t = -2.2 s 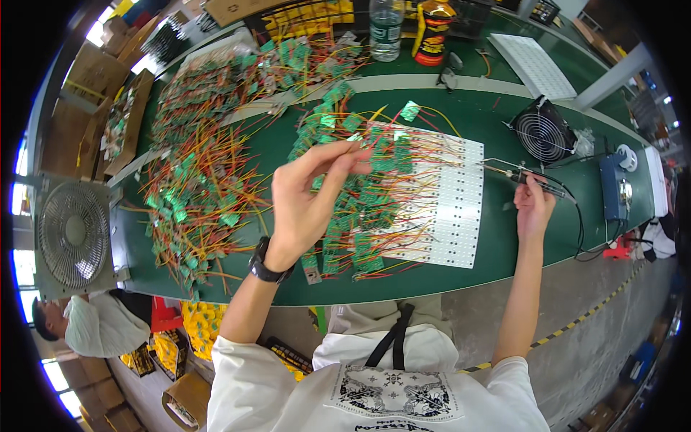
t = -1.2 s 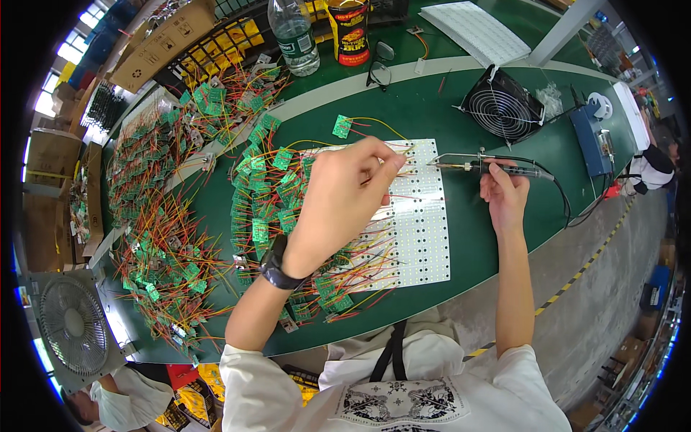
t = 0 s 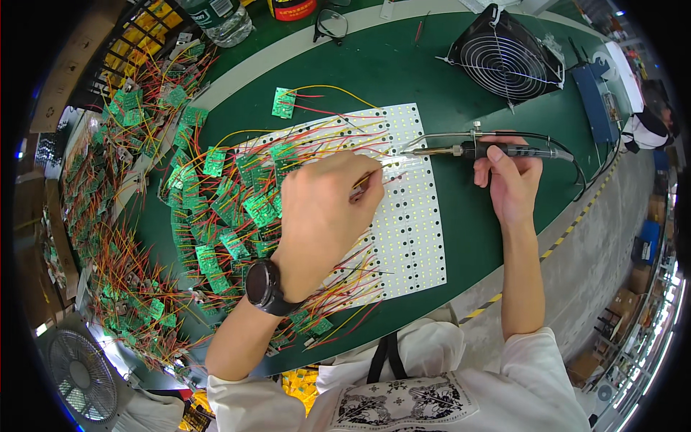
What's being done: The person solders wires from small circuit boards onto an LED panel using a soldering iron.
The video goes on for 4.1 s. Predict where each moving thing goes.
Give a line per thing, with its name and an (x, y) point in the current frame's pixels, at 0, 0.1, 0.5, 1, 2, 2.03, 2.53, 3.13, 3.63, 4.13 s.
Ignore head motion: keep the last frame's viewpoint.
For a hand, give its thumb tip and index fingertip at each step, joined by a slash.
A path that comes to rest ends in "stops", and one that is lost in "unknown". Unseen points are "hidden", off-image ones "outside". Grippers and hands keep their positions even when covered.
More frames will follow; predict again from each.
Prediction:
soldering iron with solder feed tube: (488, 150) (488, 151) (485, 153) (484, 154) (495, 135) (493, 134) (492, 151) (488, 159) stops
left hand: (375, 177)/(372, 170) (372, 177)/(370, 169) (366, 175)/(366, 167) (367, 176)/(365, 167) (394, 179)/(387, 167) (392, 179)/(385, 168) (380, 178)/(376, 171) (376, 179)/(371, 176) stops
right hand: (491, 148)/(484, 135) (489, 150)/(483, 135) (484, 153)/(479, 138) (483, 153)/(478, 138) (498, 133)/(486, 123) (497, 133)/(484, 124) (491, 149)/(484, 136) (485, 160)/(482, 144) stops

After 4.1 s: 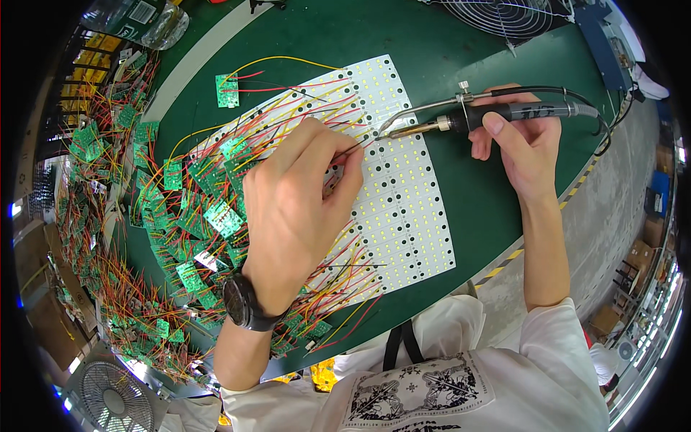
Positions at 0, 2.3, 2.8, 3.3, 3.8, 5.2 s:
soldering iron with solder feed tube: (486, 116) (492, 67) (497, 66) (496, 67) (498, 72) (498, 121)
small green circuit board with wires: hidden (217, 366) (214, 362) (229, 351) (239, 368) hidden
left hand: (350, 158)/(345, 155) (175, 372)/(166, 370) (180, 362)/(177, 362) (222, 355)/(219, 348) (213, 355)/(214, 342) (351, 184)/(351, 181)
right hand: (485, 118)/(478, 99) (484, 65)/(471, 59) (486, 67)/(474, 59) (488, 69)/(476, 60) (495, 73)/(484, 63) (496, 122)/(490, 103)

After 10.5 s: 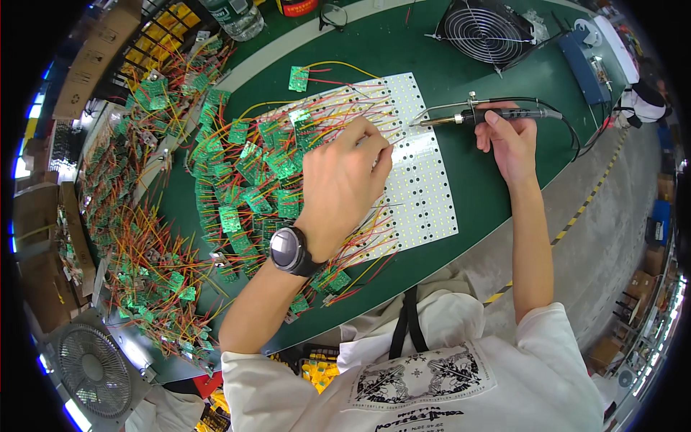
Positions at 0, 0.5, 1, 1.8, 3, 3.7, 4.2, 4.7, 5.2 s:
soldering iron with solder feed tube: (484, 116) (477, 109) (482, 109) (497, 110) (486, 104) (487, 106) (486, 103) (490, 104) (489, 98)
left hand: (386, 152)/(379, 150) (315, 67)/(315, 54) (333, 83)/(328, 75) unknown
right hand: (489, 114)/(480, 104) (480, 110)/(473, 103) (484, 110)/(477, 105) (491, 107)/(484, 104) (484, 105)/(476, 104) (485, 104)/(478, 102) (490, 101)/(482, 98) (491, 99)/(482, 93) (494, 95)/(483, 89)

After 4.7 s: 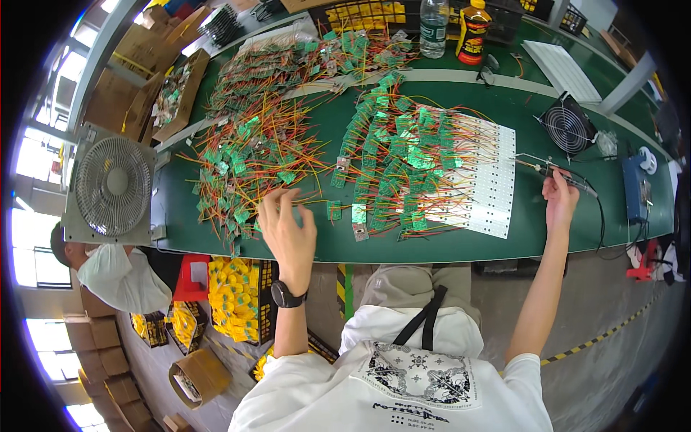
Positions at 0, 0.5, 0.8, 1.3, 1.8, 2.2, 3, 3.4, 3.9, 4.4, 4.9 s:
soldering iron with solder feed tube: (555, 175) (556, 171) (558, 171) (557, 171) (556, 173) (556, 173) (556, 173) (556, 176) (551, 174) (543, 180) (545, 187)
small green circuit board with wires: hidden hidden hidden (308, 224) (301, 228) (306, 242) (309, 235) (341, 211) hidden hidden hidden
left hand: (300, 206)/(296, 192) (278, 211)/(267, 207) (269, 202)/(265, 201) (309, 220)/(306, 218) (316, 227)/(308, 208) (309, 229)/(304, 218) (304, 219)/(310, 212) (334, 187)/(332, 171) (478, 129)/(478, 136) (484, 174)/(485, 171) (481, 171)/(483, 166)

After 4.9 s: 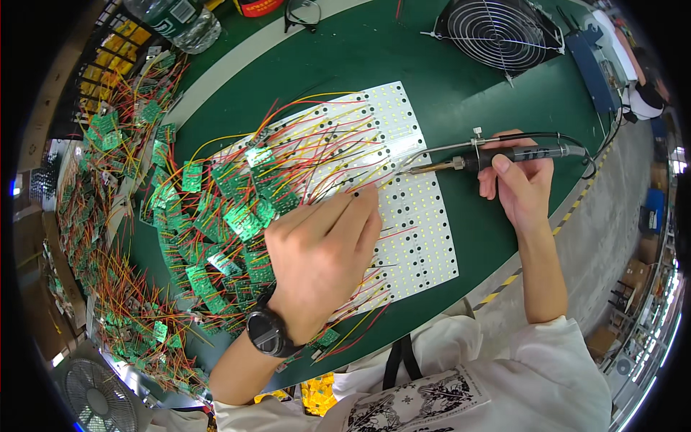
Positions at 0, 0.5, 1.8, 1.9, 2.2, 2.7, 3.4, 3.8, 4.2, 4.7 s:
soldering iron with solder feed tube: (492, 159) (490, 159) (495, 157) (495, 156) (493, 158) (491, 161) (492, 161) (492, 161) (489, 152) (495, 136)
left hand: (371, 206)/(370, 200) (365, 202)/(366, 199) (401, 246)/(392, 242) (402, 245)/(393, 241) (383, 213)/(378, 204) (375, 200)/(372, 196) (373, 200)/(370, 199) (375, 199)/(372, 198) (385, 207)/(379, 187) (342, 344)/(344, 341)

